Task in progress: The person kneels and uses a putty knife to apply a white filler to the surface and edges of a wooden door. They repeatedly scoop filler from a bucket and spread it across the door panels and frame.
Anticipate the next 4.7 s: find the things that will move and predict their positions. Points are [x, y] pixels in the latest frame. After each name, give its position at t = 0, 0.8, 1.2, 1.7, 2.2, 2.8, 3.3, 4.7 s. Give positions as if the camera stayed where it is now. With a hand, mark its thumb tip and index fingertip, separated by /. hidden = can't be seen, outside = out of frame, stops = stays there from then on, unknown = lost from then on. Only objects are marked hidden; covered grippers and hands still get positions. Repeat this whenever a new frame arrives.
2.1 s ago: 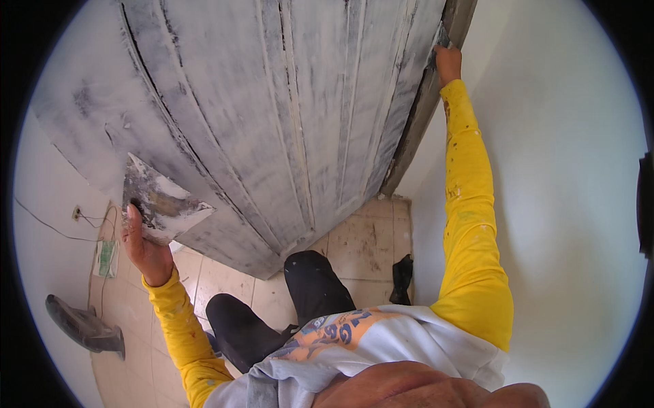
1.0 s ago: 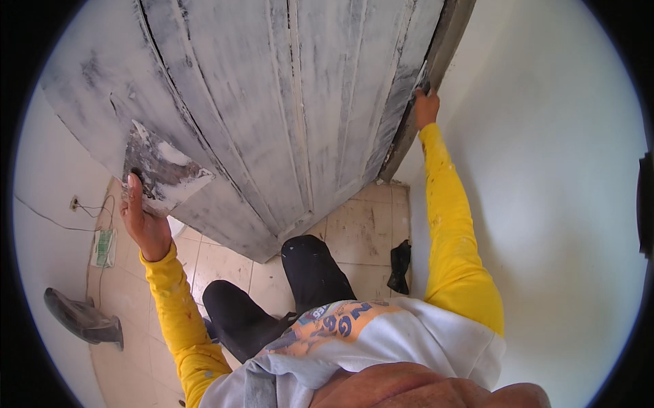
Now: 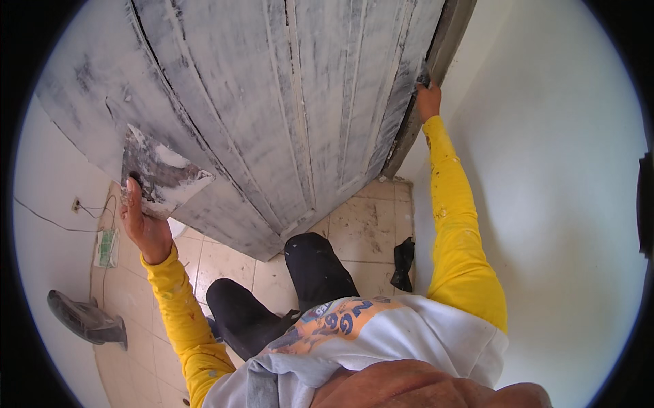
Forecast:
wide metal putty blade: [160, 174] [154, 177] [158, 172] [156, 173] [157, 170] [155, 187] [168, 326] [200, 381]
smaller dark putty knife: [423, 76] [400, 81] [418, 79] [394, 101] [424, 91] [362, 126] [226, 223] [196, 313]
wooden stirring stick: hidden hidden hidden hidden hidden hidden [204, 352] [180, 350]
left hand: [127, 197]/[130, 175] [124, 198]/[128, 176] [127, 188]/[135, 168] [125, 192]/[131, 171] [126, 190]/[134, 168] [119, 211]/[119, 182] [147, 342]/[156, 318] [178, 363]/[185, 367]
right hand: [420, 83]/[427, 71] [398, 94]/[408, 79] [411, 84]/[412, 80] [396, 100]/[402, 82] [419, 103]/[426, 91] [367, 136]/[366, 124] [238, 237]/[228, 226] [198, 314]/[197, 308]

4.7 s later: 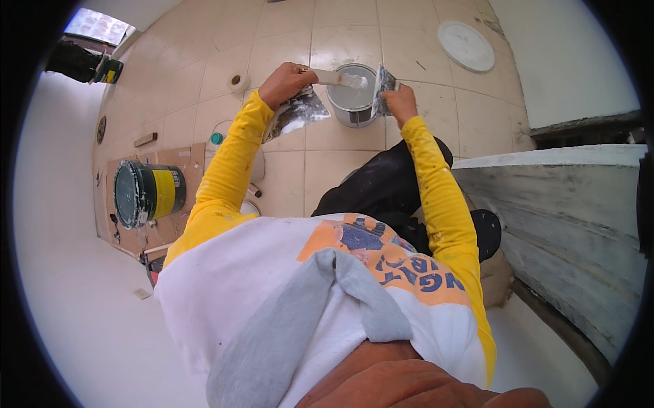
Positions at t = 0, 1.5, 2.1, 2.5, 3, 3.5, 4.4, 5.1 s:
wide metal putty blade: [296, 112] [346, 91] [516, 206] [570, 131] hidden hidden hidden hidden
smaller dark putty knife: [382, 91] [402, 81] [512, 219] [529, 281] [559, 304] [560, 302] [560, 300] [567, 309]
wooden stirring stick: [333, 78] hidden hidden [355, 88] stops
left hand: [315, 78]/[310, 88] [329, 70]/[350, 68] [475, 209]/[522, 219] [573, 119]/[589, 98] unknown
right hand: [384, 94]/[387, 91] [422, 107]/[398, 86] [533, 225]/[529, 213] [527, 297]/[533, 288] [553, 301]/[556, 307] [553, 300]/[558, 305] [553, 297]/[559, 301] [560, 305]/[564, 309]

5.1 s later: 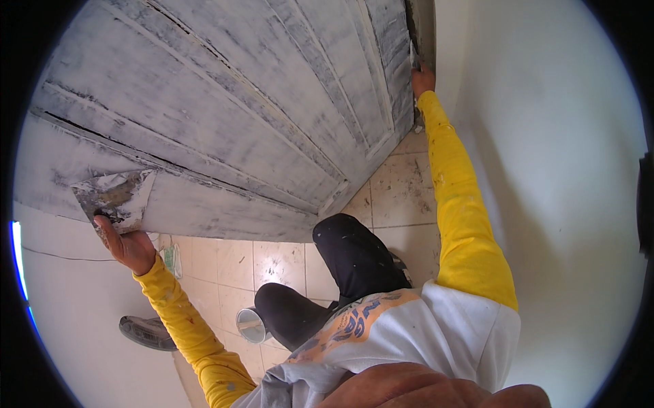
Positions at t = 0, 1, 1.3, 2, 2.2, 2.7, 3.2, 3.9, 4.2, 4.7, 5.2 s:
smaller dark putty knife: [414, 57] [405, 57] [402, 75] [397, 86] [409, 46] [385, 79] [408, 30] [409, 30] [403, 24] [409, 20] [385, 55]
right hand: [412, 70]/[417, 59] [403, 75]/[406, 62] [402, 90]/[404, 76] [397, 91]/[398, 77] [410, 60]/[413, 48] [389, 83]/[390, 68] [407, 42]/[411, 33] [410, 42]/[412, 32] [401, 39]/[403, 27] [409, 35]/[413, 25] [388, 60]/[390, 42]

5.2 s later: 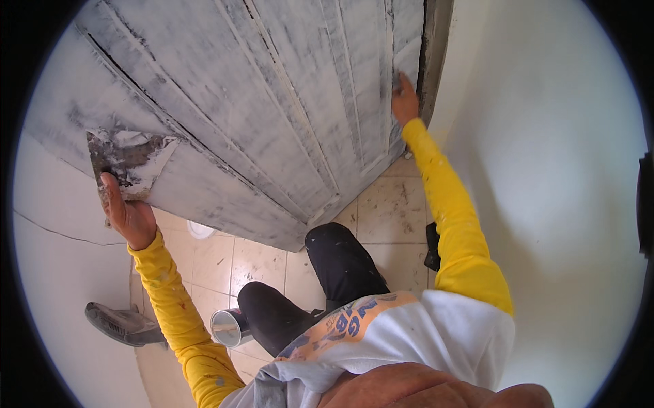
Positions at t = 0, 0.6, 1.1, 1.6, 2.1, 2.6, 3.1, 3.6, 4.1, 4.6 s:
wide metal putty blade: [130, 161] [129, 162] [131, 160] [129, 161] [136, 154] [132, 155] [126, 149] [120, 152] [117, 166] [115, 162]
smaller dark putty knife: [396, 82] [421, 44] [421, 51] [393, 69] [430, 20] [427, 56] [397, 136] [421, 130] [415, 124] [409, 139]
left hand: [104, 185]/[109, 160] [105, 183]/[111, 158] [107, 183]/[111, 160] [107, 186]/[111, 163] [111, 181]/[115, 159] [110, 181]/[113, 161] [119, 172]/[108, 155] [98, 175]/[99, 155] [93, 180]/[93, 156] [95, 176]/[95, 151]
right hand: [398, 87]/[403, 70] [418, 56]/[423, 47] [419, 60]/[424, 52] [396, 74]/[399, 59] [424, 29]/[428, 22] [426, 60]/[432, 53] [397, 142]/[403, 132] [418, 139]/[426, 135] [410, 131]/[418, 123] [403, 148]/[411, 137]

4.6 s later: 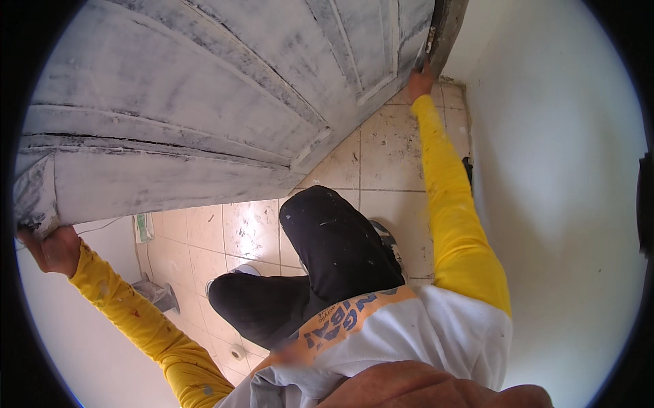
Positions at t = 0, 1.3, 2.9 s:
smaller dark putty knife: [422, 56] [425, 47] [435, 39]
right hand: [414, 67]/[423, 54] [412, 60]/[420, 50] [428, 48]/[438, 44]

